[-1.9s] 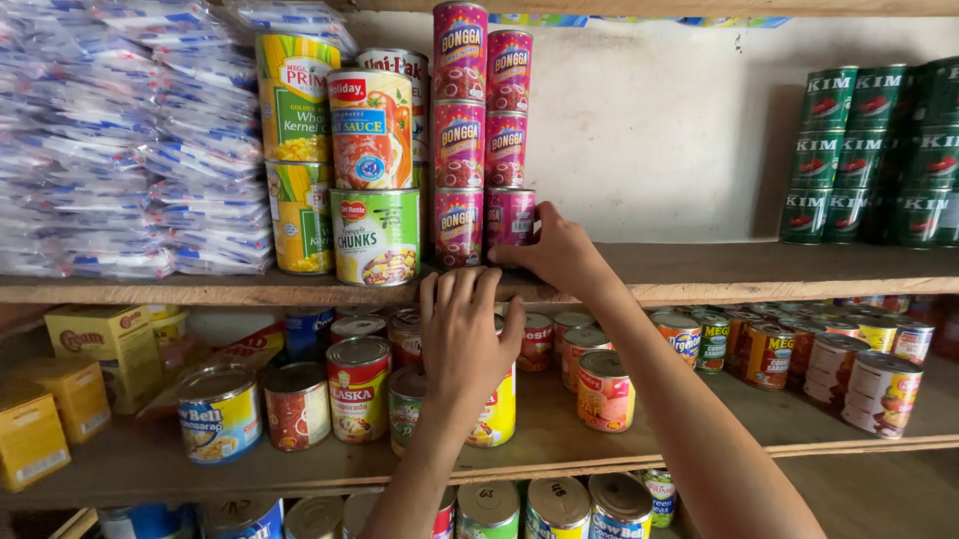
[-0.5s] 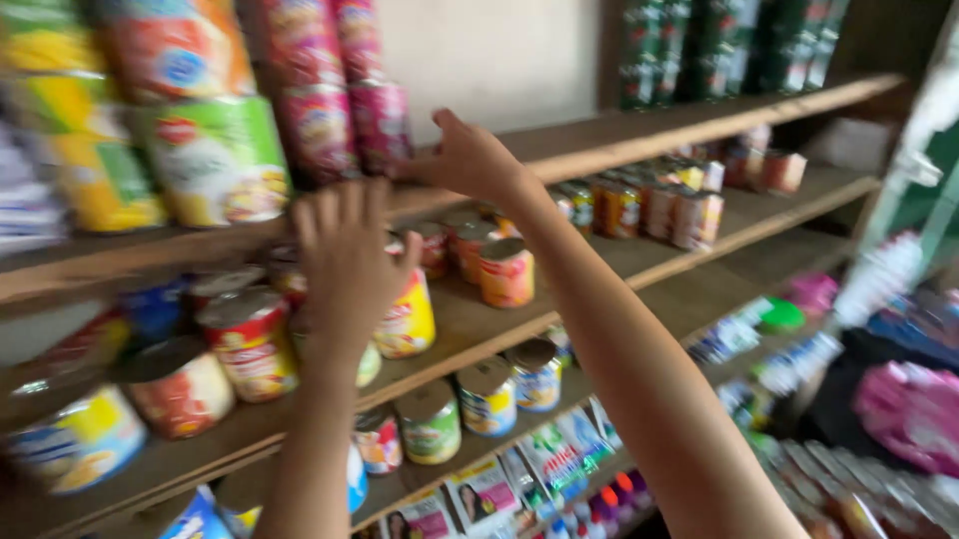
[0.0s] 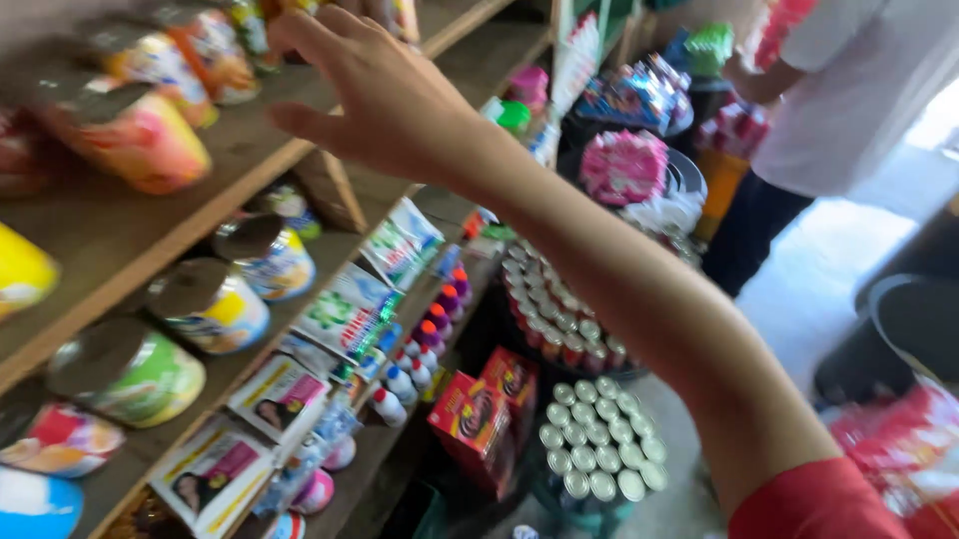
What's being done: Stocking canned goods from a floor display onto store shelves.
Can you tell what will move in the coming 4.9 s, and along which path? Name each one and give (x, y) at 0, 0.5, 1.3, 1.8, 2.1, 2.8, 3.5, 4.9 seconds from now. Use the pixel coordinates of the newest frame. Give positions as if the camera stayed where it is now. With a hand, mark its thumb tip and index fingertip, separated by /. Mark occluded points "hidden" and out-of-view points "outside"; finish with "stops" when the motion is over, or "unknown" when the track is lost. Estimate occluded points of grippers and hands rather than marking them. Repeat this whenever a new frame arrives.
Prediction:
pink Bongga can: hidden hidden (642, 336) (642, 336) (642, 336) (642, 336) (653, 307) (662, 266)
right hand: (277, 116)/(276, 32) (770, 364)/(763, 321) (889, 484)/(877, 496) (760, 436)/(735, 418) (729, 400)/(711, 387) (709, 299)/(700, 296) (689, 290)/(674, 288) (709, 259)/(681, 244)

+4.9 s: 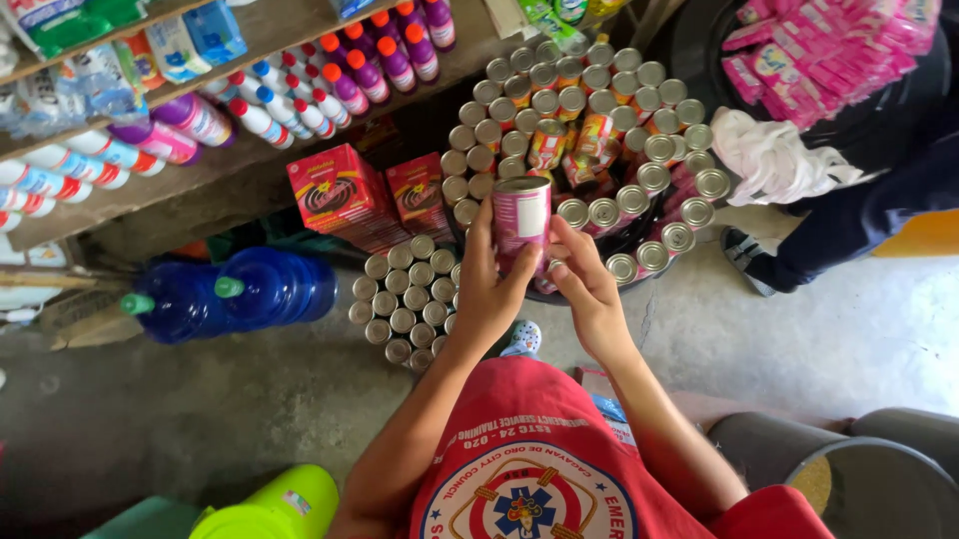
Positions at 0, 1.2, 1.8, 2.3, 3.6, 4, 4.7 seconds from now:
pink Bongga can: (521, 225) (184, 416) (113, 425) (96, 412) outside outside hidden
left hand: (535, 246)/(498, 193) (123, 420)/(164, 397) (84, 463)/(118, 423) (56, 448)/(98, 413) outside outside unknown
right hand: (554, 270)/(555, 222) (151, 426)/(158, 377) (86, 424)/(88, 389) (90, 402)/(78, 375) outside outside unknown

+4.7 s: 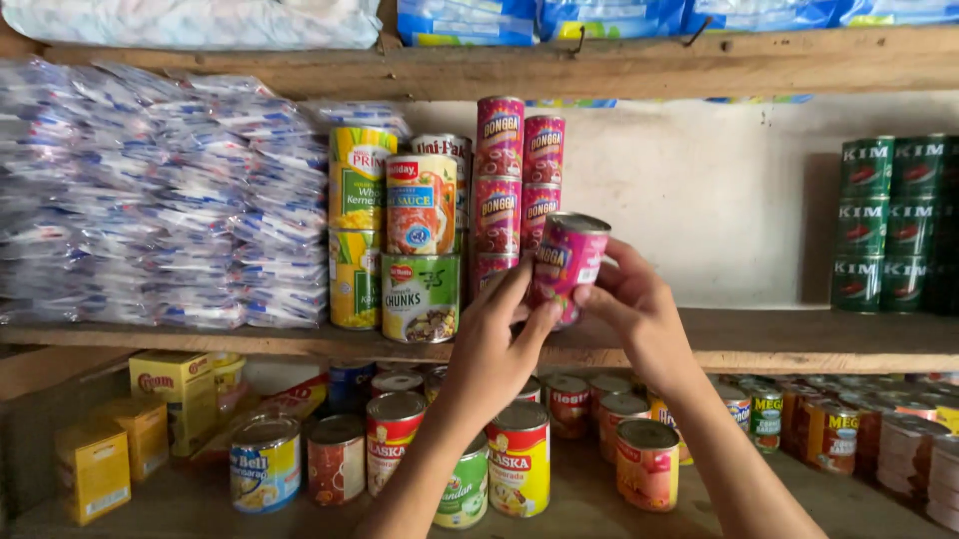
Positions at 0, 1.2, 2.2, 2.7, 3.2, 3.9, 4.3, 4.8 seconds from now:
pink Bongga can: (566, 266) (540, 212) (542, 221) (542, 221) (542, 221) hidden hidden hidden
left hand: (560, 305)/(542, 255) (529, 290)/(533, 259) (530, 294)/(536, 273) (538, 294)/(538, 280) (576, 425)/(578, 382) outside outside outside
right hand: (578, 291)/(578, 241) (553, 219)/(561, 197) (546, 262)/(553, 240) (554, 266)/(563, 245) (670, 419)/(672, 395) outside outside outside

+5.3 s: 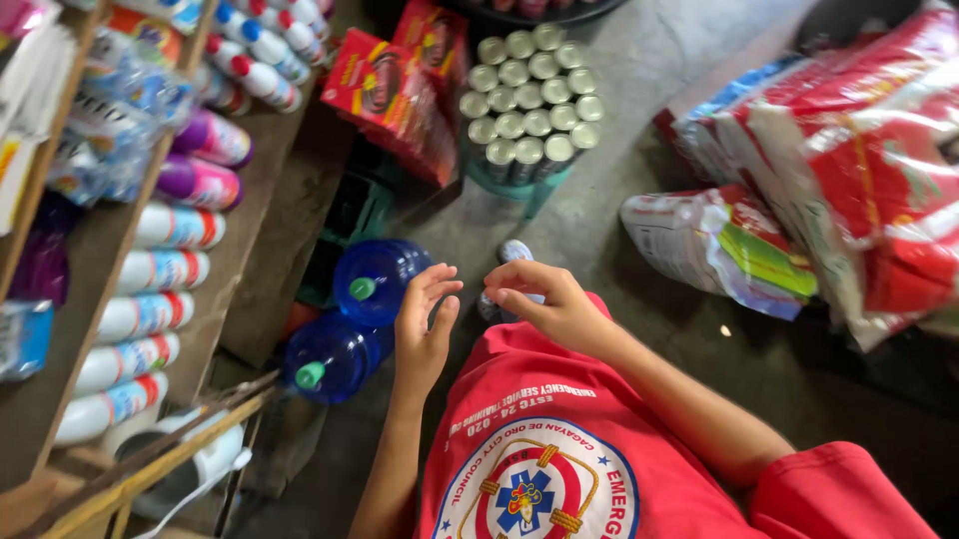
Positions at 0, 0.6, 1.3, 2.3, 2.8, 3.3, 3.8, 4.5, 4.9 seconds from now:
left hand: (454, 298)/(445, 268) (622, 213)/(618, 190) (748, 131)/(745, 118) outside outside outside outside outside outside
right hand: (499, 293)/(490, 286) (714, 243)/(701, 224) (806, 139)/(788, 129) outside outside outside outside outside outside

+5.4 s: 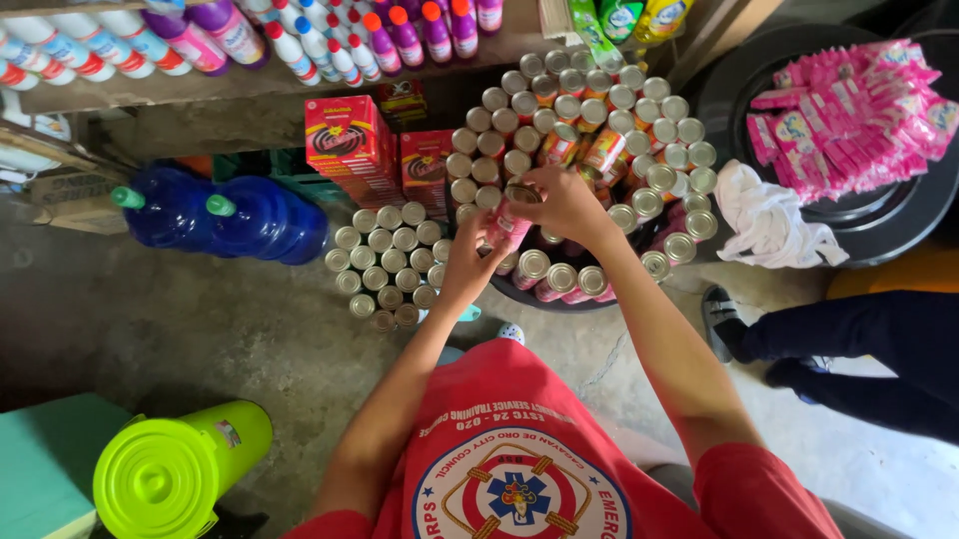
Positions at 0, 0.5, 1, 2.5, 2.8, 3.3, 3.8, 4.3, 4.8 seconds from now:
pink Bongga can: (511, 219) (405, 221) (181, 267) (7, 198) outside outside hidden hidden hidden
left hand: (512, 244)/(494, 212) (397, 239)/(392, 211) (158, 274)/(204, 261) outside/(40, 206) outside outside unknown
right hand: (512, 210)/(521, 180) (372, 195)/(379, 177) (132, 246)/(128, 221) outside outside outside unknown

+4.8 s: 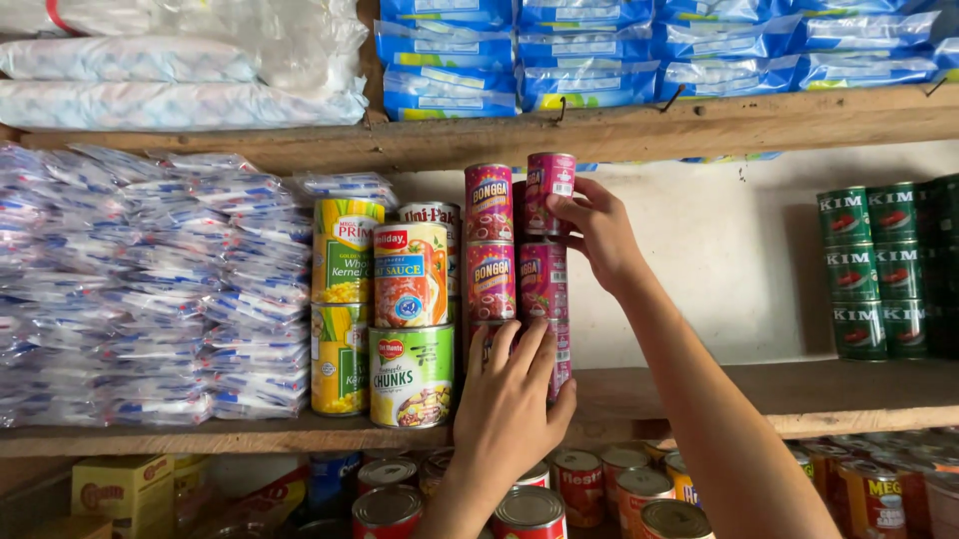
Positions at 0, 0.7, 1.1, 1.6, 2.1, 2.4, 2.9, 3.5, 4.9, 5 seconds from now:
left hand: (571, 385)/(546, 333) (567, 381)/(544, 332) (568, 382)/(546, 335) (569, 380)/(546, 335) (568, 381)/(546, 338) (567, 382)/(545, 338) (568, 383)/(546, 339) (526, 381)/(526, 386) (550, 456)/(546, 415) (549, 456)/(546, 414)
right hand: (554, 197)/(553, 181) (548, 200)/(552, 184) (548, 201)/(543, 190) (548, 203)/(544, 196) (549, 203)/(541, 193) (551, 203)/(540, 194) (551, 206)/(542, 199) (532, 333)/(578, 302) (547, 361)/(537, 339) (545, 363)/(531, 338)

